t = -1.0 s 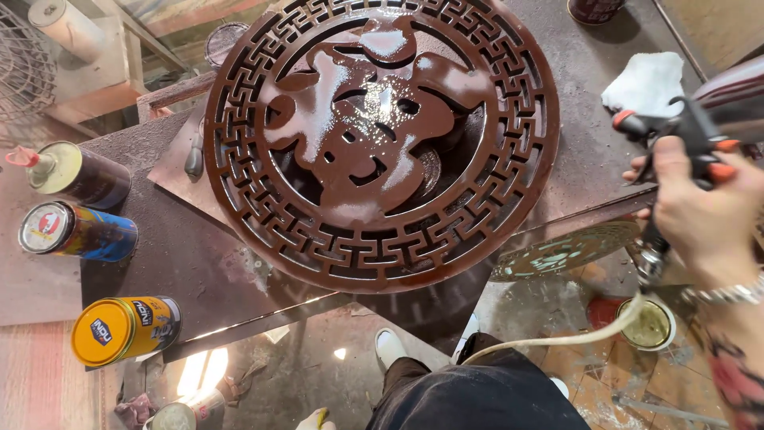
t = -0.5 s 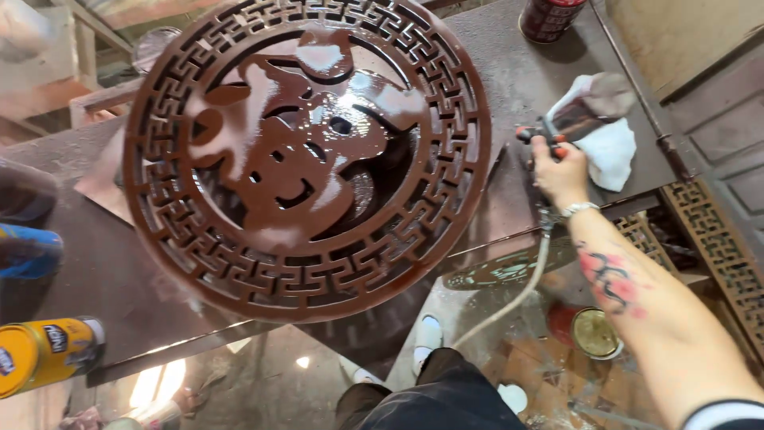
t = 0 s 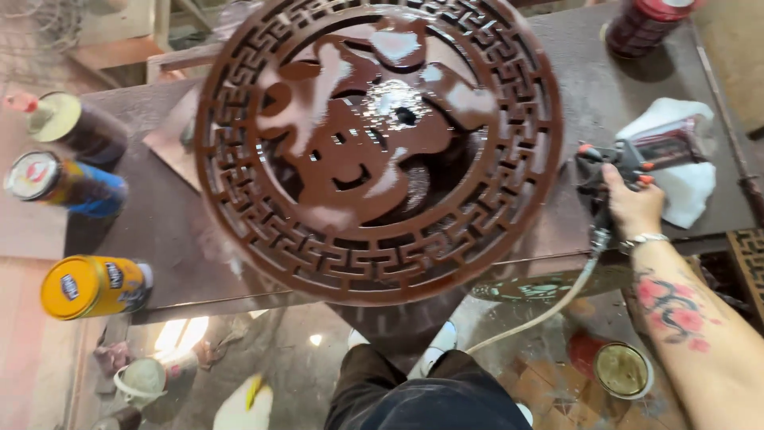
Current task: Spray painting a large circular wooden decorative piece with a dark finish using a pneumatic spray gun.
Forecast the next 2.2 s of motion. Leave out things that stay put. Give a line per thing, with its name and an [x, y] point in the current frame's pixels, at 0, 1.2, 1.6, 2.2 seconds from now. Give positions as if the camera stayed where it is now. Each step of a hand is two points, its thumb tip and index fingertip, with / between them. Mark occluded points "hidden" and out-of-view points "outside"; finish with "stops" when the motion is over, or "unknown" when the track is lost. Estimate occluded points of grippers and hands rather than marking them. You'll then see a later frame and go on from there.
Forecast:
pneumatic spray gun with hose: [623, 165] [563, 148] stops
left hand: [267, 398]/[260, 382] [168, 225]/[182, 210] [157, 133]/[187, 145] [170, 118]/[204, 136]
right hand: [610, 170]/[618, 181] [604, 225]/[593, 232] [617, 178]/[560, 176] [605, 130]/[554, 141]

